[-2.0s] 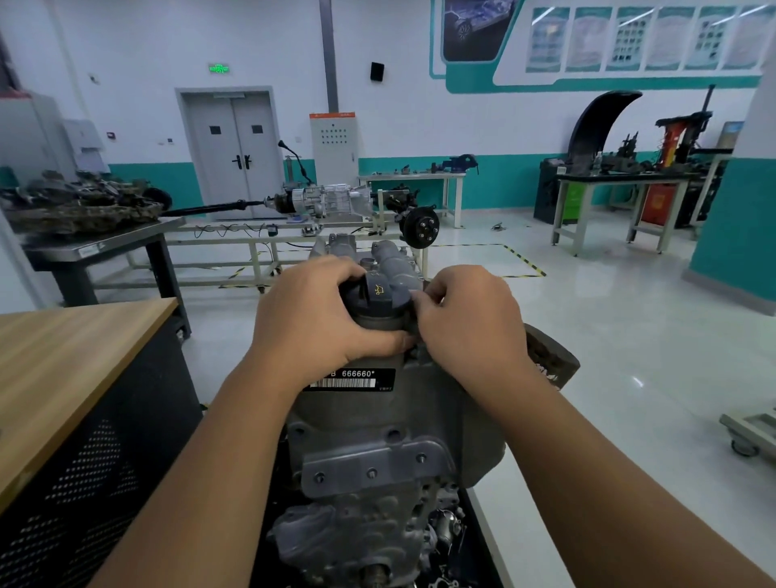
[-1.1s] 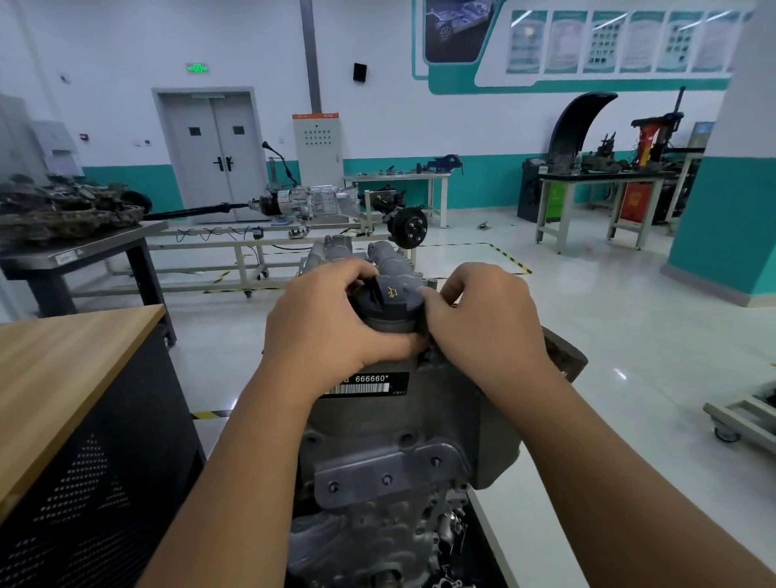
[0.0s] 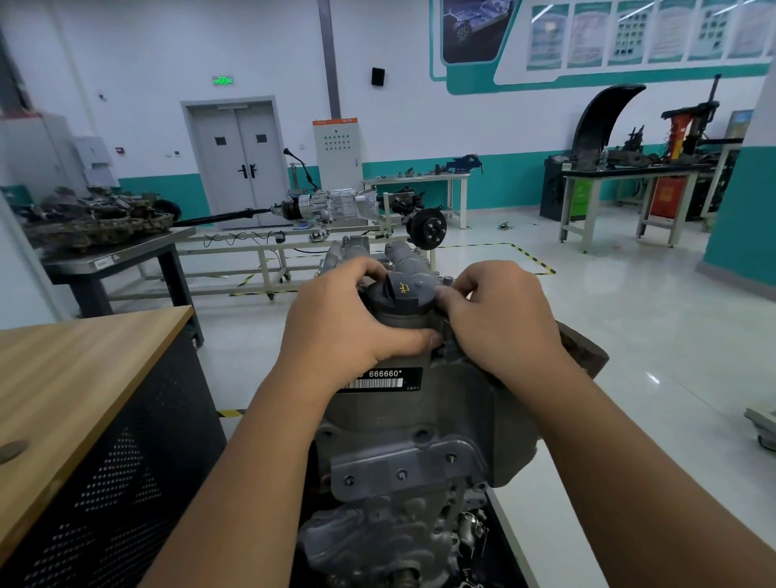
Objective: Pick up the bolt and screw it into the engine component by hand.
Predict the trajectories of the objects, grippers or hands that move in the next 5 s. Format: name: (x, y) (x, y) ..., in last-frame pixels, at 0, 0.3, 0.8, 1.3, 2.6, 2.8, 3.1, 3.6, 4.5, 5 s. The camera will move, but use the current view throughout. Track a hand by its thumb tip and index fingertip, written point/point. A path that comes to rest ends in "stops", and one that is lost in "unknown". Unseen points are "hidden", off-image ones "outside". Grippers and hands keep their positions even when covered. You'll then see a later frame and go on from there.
left hand: (442, 338)/(394, 279) (448, 338)/(390, 280) (379, 345)/(367, 306) (364, 333)/(346, 297) (369, 336)/(357, 270) (372, 338)/(364, 280) (367, 338)/(358, 282) (369, 335)/(358, 282) (398, 335)/(374, 274) (394, 332)/(373, 271)
right hand: (435, 283)/(451, 304) (451, 286)/(451, 304) (421, 291)/(425, 300) (355, 324)/(366, 331) (454, 303)/(471, 307) (447, 300)/(464, 306) (439, 302)/(455, 306) (430, 297)/(439, 289) (435, 290)/(461, 297) (448, 286)/(463, 291)

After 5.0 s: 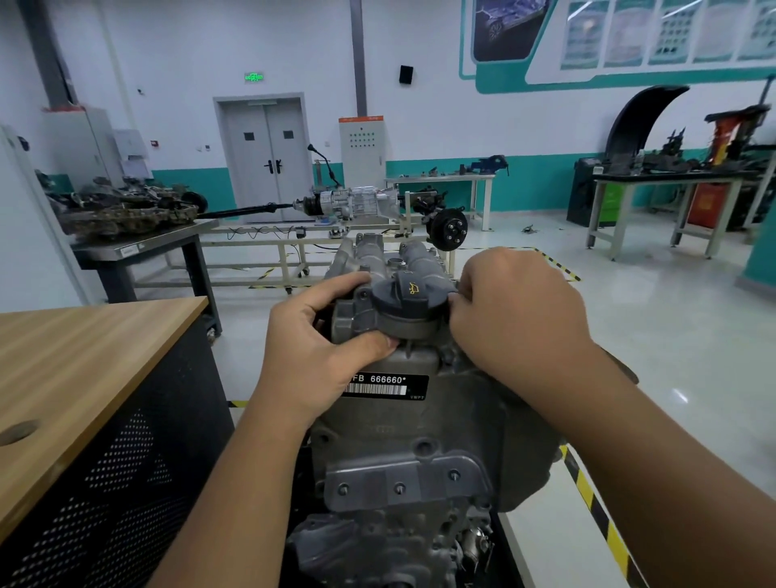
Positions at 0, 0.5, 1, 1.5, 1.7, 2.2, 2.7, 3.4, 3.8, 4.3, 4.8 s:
small dark bolt: hidden hidden (456, 288) (458, 288) (458, 288) hidden hidden (465, 306) (465, 306) hidden hidden
left hand: (394, 338)/(375, 271) (392, 341)/(374, 275) (393, 336)/(378, 271) (412, 337)/(371, 276) (413, 335)/(373, 277) (412, 335)/(372, 277) (411, 336)/(373, 280) (412, 338)/(337, 288) (406, 387)/(398, 347) (364, 291)/(364, 295) (371, 310)/(367, 301)
right hand: (457, 290)/(473, 297) (456, 285)/(479, 295) (461, 292)/(478, 308) (466, 287)/(479, 293) (453, 285)/(474, 299) (464, 290)/(476, 293) (463, 293)/(476, 297) (495, 416)/(494, 394) (406, 342)/(395, 361) (429, 260)/(421, 250) (436, 271)/(444, 308)

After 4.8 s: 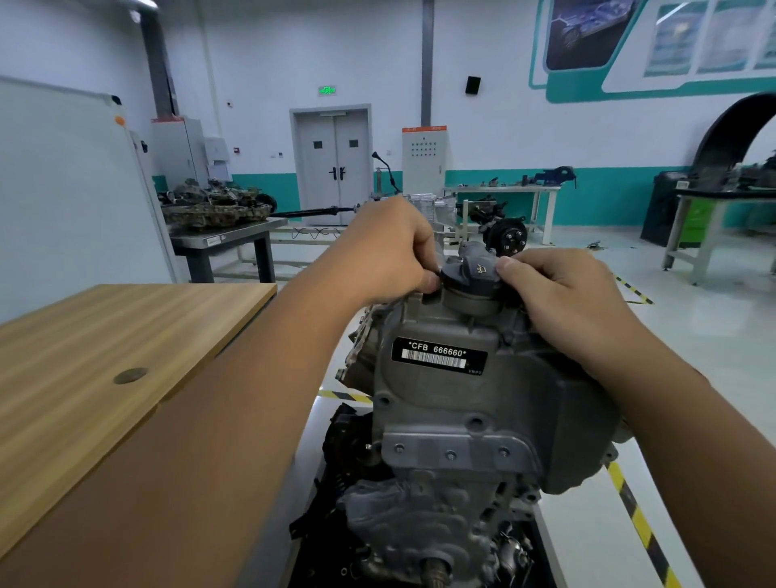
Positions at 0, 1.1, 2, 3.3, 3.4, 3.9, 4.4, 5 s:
left hand: (438, 288)/(436, 277) (436, 280)/(445, 261) (437, 281)/(442, 275) (455, 370)/(374, 300) (455, 370)/(375, 299) (454, 374)/(379, 300) (456, 368)/(376, 297) (458, 369)/(375, 296)
right hand: (502, 254)/(507, 292) (489, 265)/(486, 285) (514, 280)/(502, 280) (518, 281)/(502, 267) (508, 272)/(499, 274) (525, 291)/(511, 276) (396, 288)/(400, 284) (433, 273)/(415, 264)

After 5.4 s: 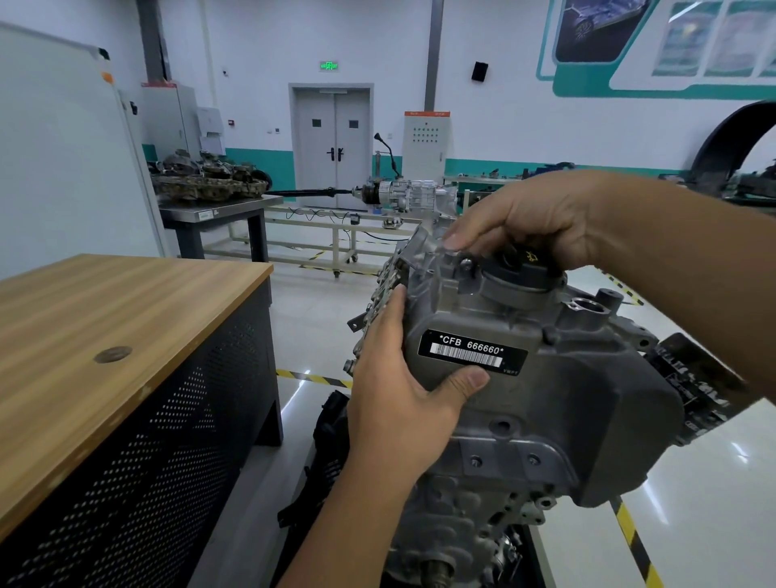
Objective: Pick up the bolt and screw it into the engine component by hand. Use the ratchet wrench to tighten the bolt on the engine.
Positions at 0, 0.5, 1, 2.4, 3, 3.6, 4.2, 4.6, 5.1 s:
red-handled ratchet wrench with black extension: hidden hidden hidden hidden (718, 437) (589, 471) (564, 502) (570, 497) (556, 485)
small silver socket bit: hidden (461, 236) hidden hidden (721, 284) hidden hidden hidden hidden
left hand: (492, 370)/(400, 284) (496, 375)/(401, 281) (83, 347)/(174, 296) unknown
right hand: (458, 271)/(441, 266) (497, 244)/(468, 224) (181, 371)/(219, 340) (280, 348)/(230, 248) outside/(731, 425) outside/(590, 540) (580, 331)/(576, 294) (594, 307)/(594, 329) (601, 313)/(623, 311)

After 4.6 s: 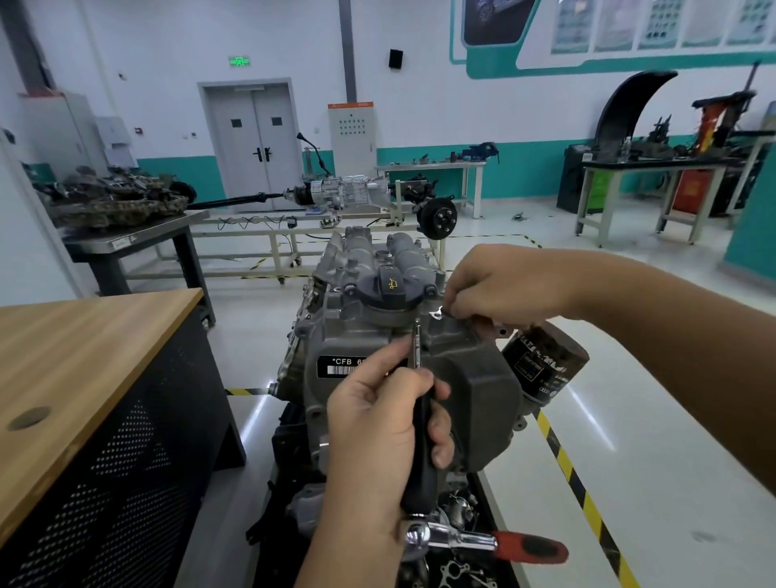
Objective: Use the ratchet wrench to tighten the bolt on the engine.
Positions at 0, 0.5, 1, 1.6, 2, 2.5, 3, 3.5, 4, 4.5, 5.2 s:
red-handled ratchet wrench with black extension: (421, 473) (406, 467) (384, 474) (363, 472) (382, 468) (405, 477) (418, 477) (411, 470) (421, 461) (423, 455) (440, 466)
left hand: (425, 377)/(428, 335) (414, 370)/(425, 335) (400, 378)/(410, 356) (383, 374)/(397, 353) (396, 371)/(411, 360) (424, 378)/(443, 361) (435, 379)/(453, 367) (424, 381)/(436, 374) (435, 372)/(448, 365) (443, 371)/(456, 347) (459, 343)/(481, 333)
right hand: (455, 310)/(457, 328) (461, 314)/(472, 312) (458, 311)/(468, 311) (445, 318)/(458, 326) (450, 327)/(450, 329) (455, 307)/(472, 319) (468, 335)/(464, 338) (463, 314)/(463, 328) (450, 333)/(454, 336) (451, 278)/(463, 295) (444, 269)/(457, 291)

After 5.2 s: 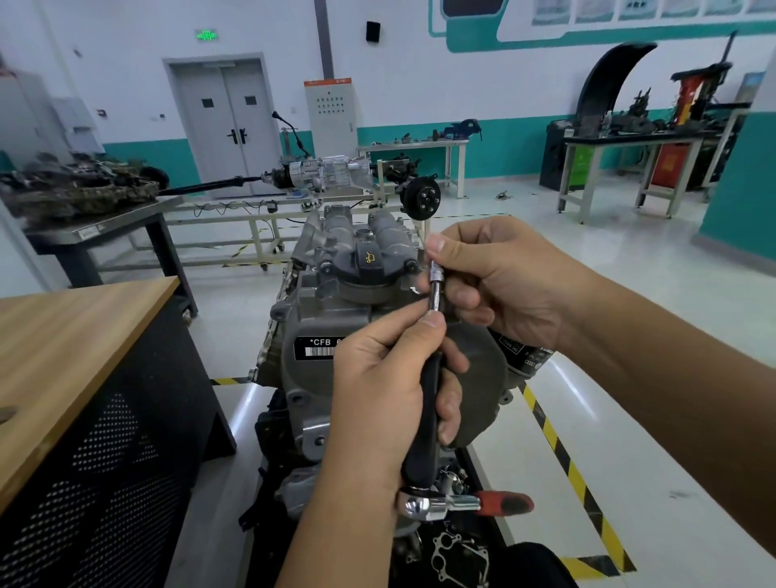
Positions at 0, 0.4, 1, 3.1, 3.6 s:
red-handled ratchet wrench with black extension: (423, 444) (427, 407) hidden hidden (449, 369)
small silver socket bit: (436, 269) (408, 275) hidden hidden (427, 286)
left hand: (441, 317)/(463, 305) (421, 306)/(437, 316) unknown
right hand: (424, 240)/(438, 263) (471, 385)/(471, 395) unknown

